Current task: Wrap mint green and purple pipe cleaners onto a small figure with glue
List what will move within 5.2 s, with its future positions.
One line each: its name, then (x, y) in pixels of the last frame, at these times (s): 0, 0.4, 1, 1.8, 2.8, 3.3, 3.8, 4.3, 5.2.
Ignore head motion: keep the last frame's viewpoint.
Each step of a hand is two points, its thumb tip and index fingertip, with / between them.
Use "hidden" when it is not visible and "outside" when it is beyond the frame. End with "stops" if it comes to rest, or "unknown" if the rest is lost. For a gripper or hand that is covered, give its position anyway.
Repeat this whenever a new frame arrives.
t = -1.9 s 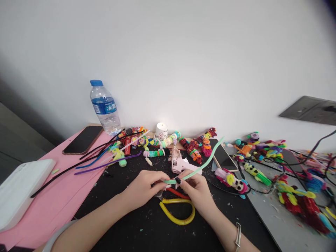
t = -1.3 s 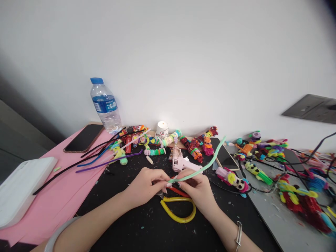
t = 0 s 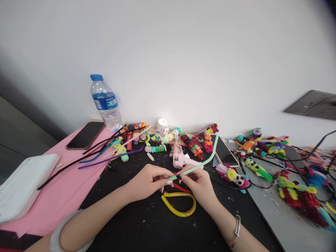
mint green pipe cleaner: (200, 166) (197, 162) (167, 147) (148, 141) (151, 141) (151, 140) (150, 140) (149, 139) (148, 139)
pink hot glue gun: (181, 158) (181, 158) (181, 158) (194, 161) (186, 169) stops
left hand: (173, 182)/(177, 181) (174, 188)/(175, 187) (172, 174)/(168, 175) (160, 156)/(161, 162) (162, 158)/(158, 167) (162, 157)/(158, 167) (161, 157)/(157, 166) stops
right hand: (178, 175)/(178, 176) (181, 173)/(182, 176) (191, 166)/(187, 161) (188, 168)/(186, 163) (183, 176)/(189, 177) (184, 175)/(183, 174) (184, 177)/(189, 176) stops

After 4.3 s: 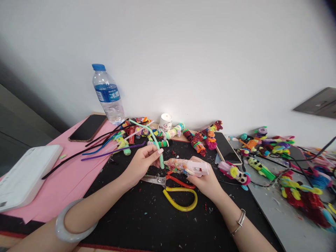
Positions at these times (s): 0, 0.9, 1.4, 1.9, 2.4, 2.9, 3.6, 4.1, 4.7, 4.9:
mint green pipe cleaner: (152, 134) (152, 133) (154, 134) (156, 134) (153, 132) (142, 128) (177, 160) (193, 159) (195, 158) (198, 158)
pink hot glue gun: (188, 167) (189, 167) (189, 165) (190, 165) (188, 168) (197, 158) (183, 155) stops
left hand: (163, 150)/(160, 158) (163, 150)/(160, 158) (165, 152)/(161, 162) (166, 154)/(161, 163) (163, 149)/(159, 158) (155, 142)/(154, 148) (177, 179)/(166, 184) (179, 183)/(174, 190) (180, 185)/(174, 190) (178, 183)/(173, 188)
right hand: (187, 175)/(194, 173) (186, 175)/(194, 174) (187, 173)/(193, 172) (187, 172)/(191, 170) (185, 175)/(193, 174) (191, 166)/(190, 163) (191, 167)/(187, 159) (184, 169)/(185, 174) (184, 169)/(185, 172) (186, 168)/(186, 171)

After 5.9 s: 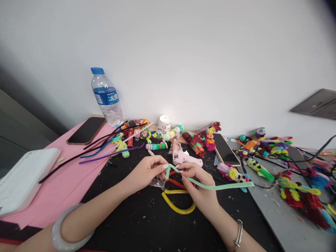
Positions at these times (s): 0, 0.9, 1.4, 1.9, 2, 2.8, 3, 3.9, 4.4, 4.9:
mint green pipe cleaner: (206, 187) (195, 199) (192, 198) (190, 197) (190, 197) (196, 201) (199, 201) (203, 203) (206, 180) (205, 179)
left hand: (169, 166)/(168, 170) (167, 162)/(167, 167) (166, 161)/(166, 166) (168, 162)/(166, 167) (168, 162)/(166, 166) (169, 162)/(168, 167) (170, 163)/(169, 167) (169, 164)/(168, 170) (171, 171)/(172, 160) (171, 171)/(172, 169)
right hand: (183, 176)/(183, 181) (178, 181)/(174, 182) (176, 180)/(171, 184) (174, 181)/(171, 186) (174, 181)/(171, 186) (178, 178)/(176, 185) (179, 178)/(178, 186) (181, 177)/(182, 186) (182, 172)/(187, 177) (180, 174)/(184, 176)

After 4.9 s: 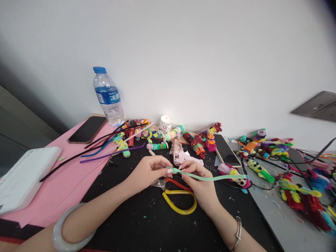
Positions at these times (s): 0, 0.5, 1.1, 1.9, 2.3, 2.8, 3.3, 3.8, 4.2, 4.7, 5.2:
mint green pipe cleaner: (207, 179) (205, 176) (208, 183) (207, 180) (205, 180) (203, 173) (202, 169) (196, 170) stops
left hand: (173, 171)/(173, 170) (172, 168)/(171, 167) (173, 170)/(170, 169) (174, 175)/(174, 172) (173, 176)/(174, 177) (170, 172)/(173, 174) (173, 171)/(174, 176) (176, 178)/(178, 183) (176, 180)/(177, 185) (177, 189)/(173, 183) (176, 179)/(172, 178)
right hand: (181, 174)/(185, 176) (183, 171)/(185, 177) (182, 175)/(185, 180) (182, 173)/(189, 179) (181, 175)/(186, 181) (182, 172)/(183, 176) (187, 166)/(187, 171) (183, 170)/(184, 176) stops

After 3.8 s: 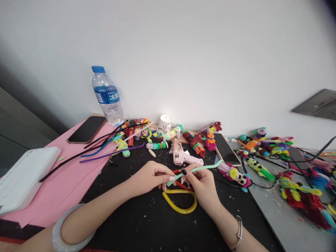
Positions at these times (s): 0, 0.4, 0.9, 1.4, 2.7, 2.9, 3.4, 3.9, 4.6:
mint green pipe cleaner: (196, 169) (195, 169) (196, 169) (197, 170) (194, 180) (192, 182) (186, 160) (154, 144) (143, 156)
pink hot glue gun: (182, 156) (182, 156) (182, 156) (182, 156) (182, 156) (182, 156) (182, 154) (195, 154) (190, 161)
left hand: (175, 178)/(178, 182) (176, 179)/(177, 184) (176, 188)/(173, 183) (175, 179)/(172, 177) (169, 162)/(168, 161) (169, 161)/(168, 161) (167, 158)/(167, 155) (165, 156)/(166, 153) (162, 153)/(163, 150)
right hand: (183, 169)/(184, 175) (183, 170)/(184, 176) (181, 173)/(179, 176) (182, 172)/(179, 173) (184, 176)/(181, 182) (182, 178)/(178, 181) (191, 165)/(189, 152) (192, 163)/(191, 153) (185, 170)/(180, 161)

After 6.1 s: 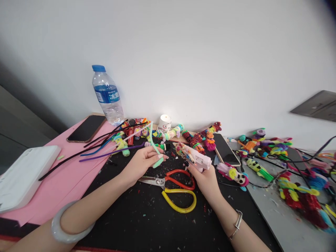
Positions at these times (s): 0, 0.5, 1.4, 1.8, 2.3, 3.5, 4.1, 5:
mint green pipe cleaner: (152, 143) (157, 139) (167, 135) (166, 135) (168, 139) (162, 141) (163, 140) (169, 148)
left hand: (164, 155)/(163, 153) (164, 153)/(166, 152) (161, 153)/(161, 150) (161, 153)/(161, 148) (161, 154)/(160, 148) (160, 152)/(159, 145) (159, 150)/(157, 144) (161, 154)/(161, 147)
right hand: (187, 163)/(185, 154) (187, 165)/(184, 155) (187, 165)/(185, 156) (187, 164)/(185, 154) (185, 167)/(182, 157) (187, 167)/(185, 164) (187, 166)/(186, 166) (187, 167)/(183, 159)

